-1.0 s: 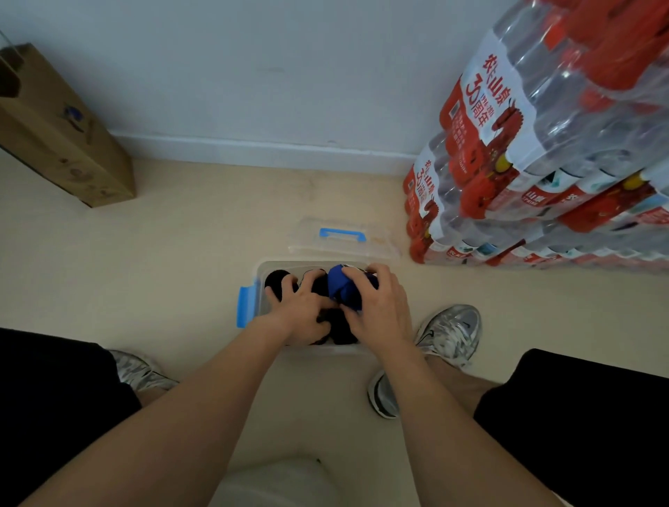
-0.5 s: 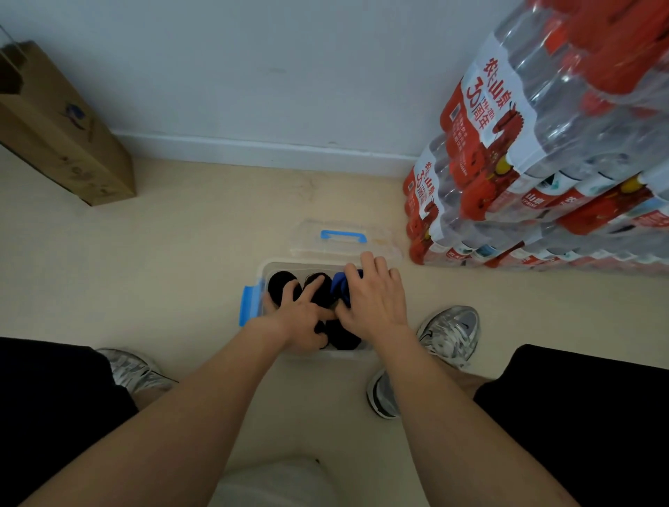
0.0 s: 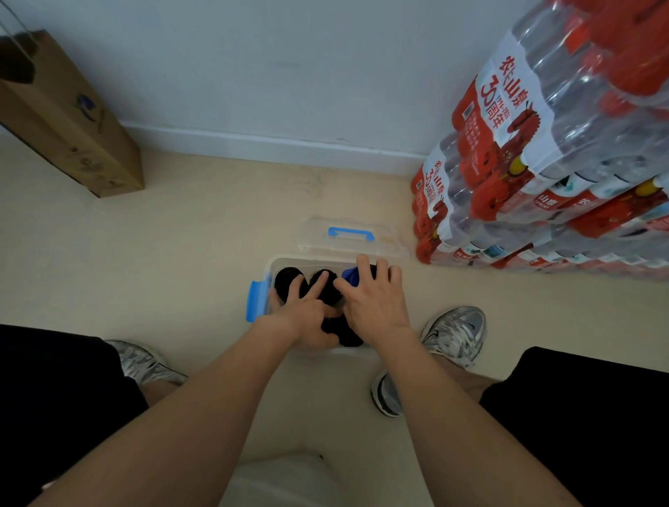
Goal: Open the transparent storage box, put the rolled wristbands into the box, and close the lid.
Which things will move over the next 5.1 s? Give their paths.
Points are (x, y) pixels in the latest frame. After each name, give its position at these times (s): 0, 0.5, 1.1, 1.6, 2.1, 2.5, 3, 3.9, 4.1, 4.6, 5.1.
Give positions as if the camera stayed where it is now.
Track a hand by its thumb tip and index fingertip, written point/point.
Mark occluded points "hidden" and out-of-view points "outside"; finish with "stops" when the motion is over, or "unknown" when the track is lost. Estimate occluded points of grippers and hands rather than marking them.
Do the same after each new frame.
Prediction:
transparent lid with blue handle: (351, 238) (351, 238) (351, 238) (351, 238) (351, 238) (351, 238) (348, 239) (328, 302) (330, 298) (327, 305) (325, 304)
left hand: (334, 339)/(345, 318) (335, 340)/(338, 327) (334, 340)/(337, 322) (342, 342)/(338, 310) (337, 332)/(337, 286) (313, 321)/(334, 284) (303, 279)/(317, 276) (280, 304)/(253, 309) (275, 303)/(252, 308) (277, 308)/(257, 307) (271, 327)/(252, 315)
right hand: (354, 299)/(348, 286) (344, 292)/(347, 290) (345, 296)/(343, 288) (353, 300)/(356, 267) (351, 315)/(352, 283) (362, 312)/(354, 300) (370, 273)/(359, 237) (365, 312)/(385, 303) (373, 304)/(406, 287) (365, 310)/(399, 284) (368, 308)/(395, 289)

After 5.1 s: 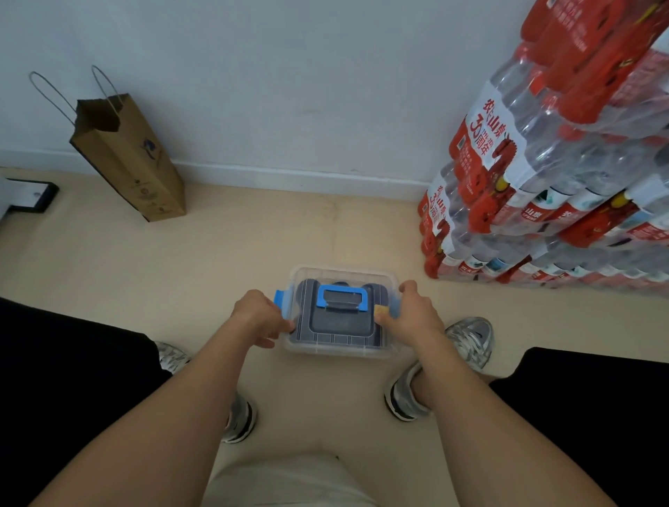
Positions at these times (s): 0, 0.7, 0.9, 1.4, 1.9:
transparent storage box with blue latches: (338, 317) (339, 318) (339, 318) (328, 258) (322, 206)
transparent lid with blue handle: (341, 309) (341, 310) (341, 310) (327, 244) (320, 187)
left hand: (293, 327)/(276, 318) (294, 329)/(278, 317) (287, 326)/(280, 317) (289, 272)/(272, 257) (289, 218)/(286, 203)
right hand: (379, 312)/(404, 296) (377, 316)/(403, 320) (378, 315)/(398, 319) (357, 280)/(379, 256) (343, 227)/(355, 205)

